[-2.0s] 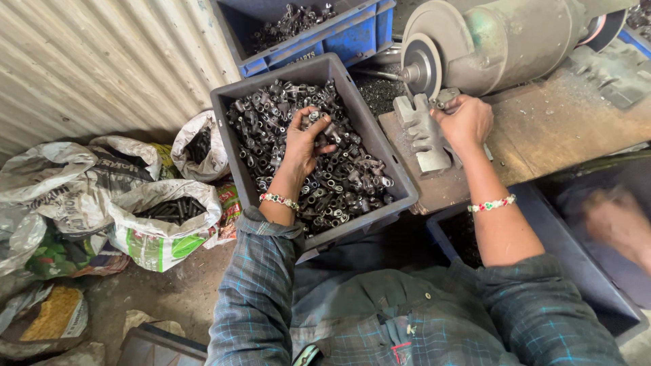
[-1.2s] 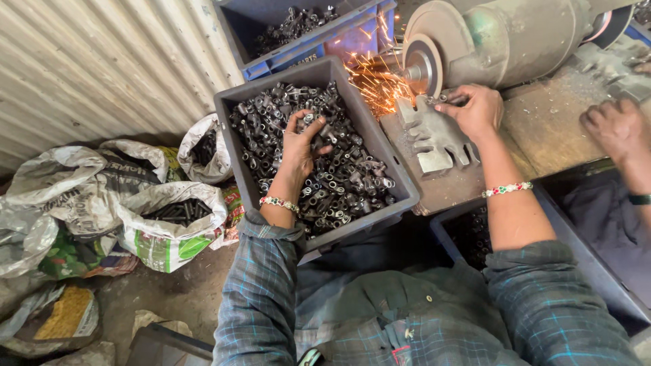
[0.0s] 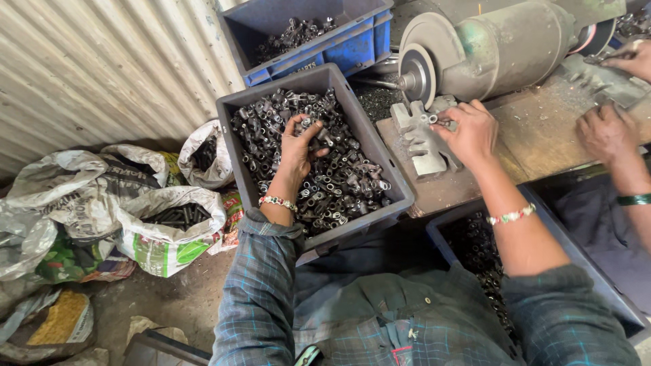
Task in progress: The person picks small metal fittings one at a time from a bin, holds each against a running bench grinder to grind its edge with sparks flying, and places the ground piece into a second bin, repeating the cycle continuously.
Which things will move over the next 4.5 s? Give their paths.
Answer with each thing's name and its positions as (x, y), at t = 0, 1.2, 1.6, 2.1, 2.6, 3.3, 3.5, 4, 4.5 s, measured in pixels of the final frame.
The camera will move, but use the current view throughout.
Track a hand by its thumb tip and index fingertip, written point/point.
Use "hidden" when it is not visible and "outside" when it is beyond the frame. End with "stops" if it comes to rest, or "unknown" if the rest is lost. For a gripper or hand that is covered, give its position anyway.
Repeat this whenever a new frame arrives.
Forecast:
handful of small metal fittings: (310, 131) (309, 134) (310, 133) (284, 138) (271, 121) (319, 138) (349, 149) (310, 134) (313, 141)
small metal fitting: (438, 121) (447, 119) (431, 141) (392, 206) (286, 256) hidden hidden hidden hidden
small metal fitting: hidden hidden hidden hidden hidden hidden (375, 153) (417, 140) (451, 132)
left hand: (320, 124)/(308, 117) (318, 122)/(307, 115) (321, 124)/(309, 117) (296, 138)/(286, 119) (264, 113)/(253, 104) (321, 129)/(312, 113) (360, 142)/(354, 132) (317, 119)/(311, 116) (321, 129)/(315, 128)
right hand: (433, 127)/(442, 119) (435, 121)/(450, 121) (442, 146)/(444, 148) (400, 216)/(392, 199) (286, 277)/(271, 254) (357, 163)/(375, 116) (365, 162)/(373, 141) (422, 142)/(416, 137) (446, 140)/(455, 128)

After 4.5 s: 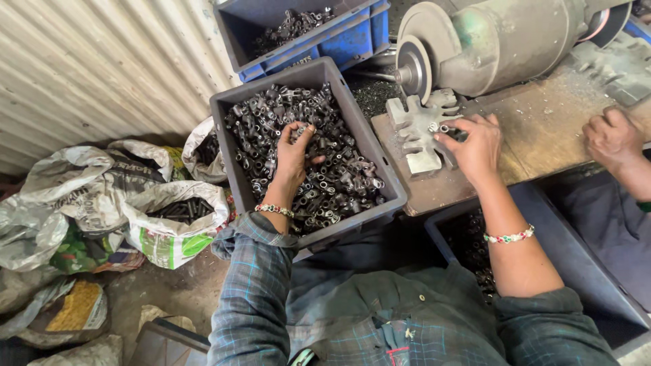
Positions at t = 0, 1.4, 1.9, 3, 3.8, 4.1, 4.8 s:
small metal fitting: (445, 129) (438, 100) (449, 122) (436, 112) (451, 107) (433, 140) (385, 158)
right hand: (439, 137)/(448, 126) (425, 106)/(437, 96) (453, 128)/(447, 128) (441, 116)/(435, 113) (440, 108)/(457, 110) (438, 145)/(440, 144) (400, 165)/(399, 158)

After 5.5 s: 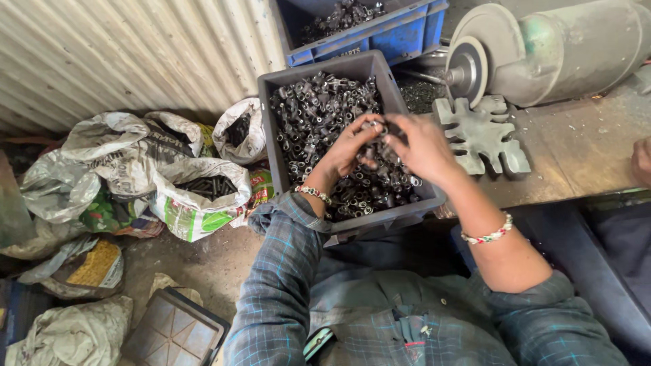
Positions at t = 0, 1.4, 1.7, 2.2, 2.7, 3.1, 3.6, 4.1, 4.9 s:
handful of small metal fittings: (372, 140) (369, 133) (367, 133) (363, 134) (358, 133) (359, 132) (359, 132) (366, 136) (367, 136)
small metal fitting: (390, 130) (489, 113) (492, 105) (493, 103) (491, 119) (488, 116) (481, 109) (475, 162) hidden
left hand: (378, 127)/(382, 122) (378, 127)/(377, 121) (377, 127)/(375, 122) (372, 127)/(370, 121) (368, 125)/(364, 120) (369, 126)/(366, 121) (367, 125)/(364, 120) (377, 128)/(373, 124) (376, 131)/(378, 119)
right hand: (385, 138)/(386, 117) (477, 116)/(494, 114) (473, 109)/(491, 105) (475, 107)/(492, 99) (492, 124)/(497, 119) (481, 121)/(496, 113) (472, 111)/(490, 111) (479, 168)/(477, 169) (419, 127)/(428, 93)

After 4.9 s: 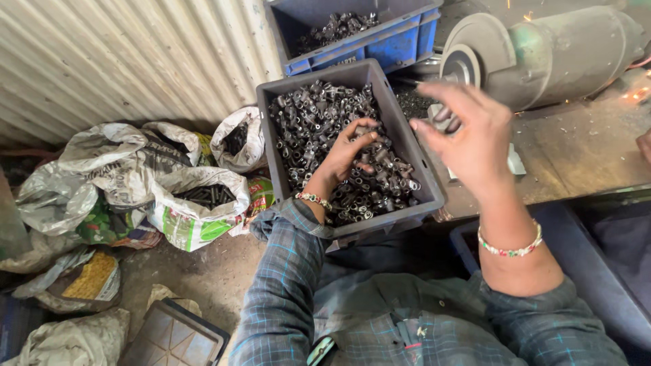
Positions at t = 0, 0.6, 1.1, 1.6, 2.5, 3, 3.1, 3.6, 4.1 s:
handful of small metal fittings: (366, 141) (380, 169) (381, 156) (377, 153) (377, 155) (376, 155) (374, 155) stops
small metal fitting: hidden (400, 160) (478, 149) (491, 143) (481, 119) (480, 110) stops
left hand: (375, 136)/(376, 124) (387, 175)/(409, 136) (391, 156)/(397, 136) (384, 152)/(389, 137) (387, 153)/(392, 141) (385, 153)/(390, 140) stops
right hand: (418, 131)/(426, 98) (394, 166)/(398, 153) (478, 143)/(473, 150) (482, 148)/(486, 132) (471, 123)/(484, 120) (469, 114)/(483, 104) (467, 112)/(482, 103) (486, 115)/(492, 109) (472, 116)/(489, 109)

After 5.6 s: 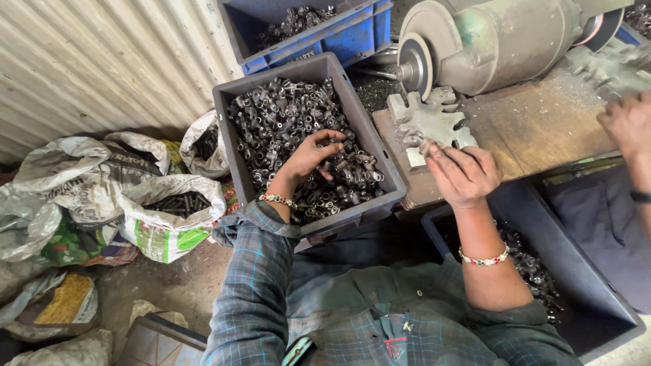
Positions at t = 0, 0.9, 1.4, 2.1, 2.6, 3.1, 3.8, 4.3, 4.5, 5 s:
handful of small metal fittings: (330, 150) (323, 138) (334, 160) (334, 145) (333, 145) (331, 146) (324, 144) stops
small metal fitting: hidden hidden (347, 155) (440, 114) (434, 97) (437, 95) (432, 102) (427, 126) (423, 118) (428, 102)
left hand: (341, 147)/(345, 138) (322, 122)/(330, 115) (337, 139)/(352, 133) (334, 129)/(343, 128) (334, 128)/(342, 127) (333, 129)/(340, 128) (324, 125)/(332, 125) stops
right hand: (433, 149)/(435, 150) (336, 135)/(335, 119) (333, 163)/(339, 146) (427, 117)/(440, 112) (421, 101)/(437, 96) (426, 103)/(440, 93) (425, 107)/(439, 103) (437, 132)/(435, 137) (431, 125)/(437, 118) (416, 103)/(434, 103)

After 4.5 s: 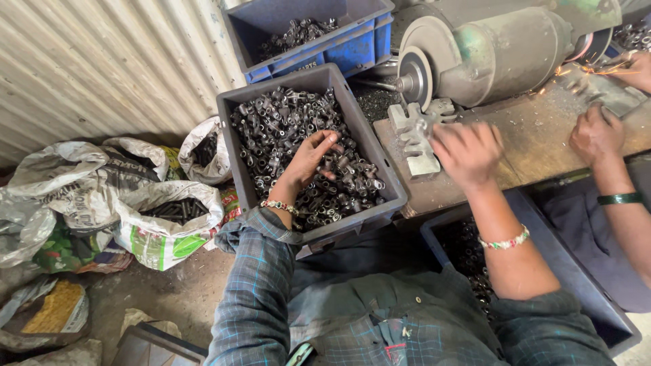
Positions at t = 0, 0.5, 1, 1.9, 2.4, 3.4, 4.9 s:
handful of small metal fittings: (331, 153) (327, 152) (317, 145) (332, 160) (317, 146) (314, 145) (311, 145)
small metal fitting: (425, 128) (429, 113) (393, 155) hidden hidden hidden hidden
small metal fitting: hidden hidden hidden (346, 171) (430, 134) (436, 109) (429, 140)
left hand: (333, 136)/(339, 137) (331, 135)/(337, 136) (313, 121)/(322, 123) (339, 142)/(347, 132) (314, 127)/(317, 126) stops
right hand: (433, 135)/(439, 128) (417, 113)/(434, 113) (383, 161)/(388, 148) (344, 179)/(341, 156) (421, 139)/(430, 128) (421, 112)/(436, 105) (441, 143)/(439, 146)

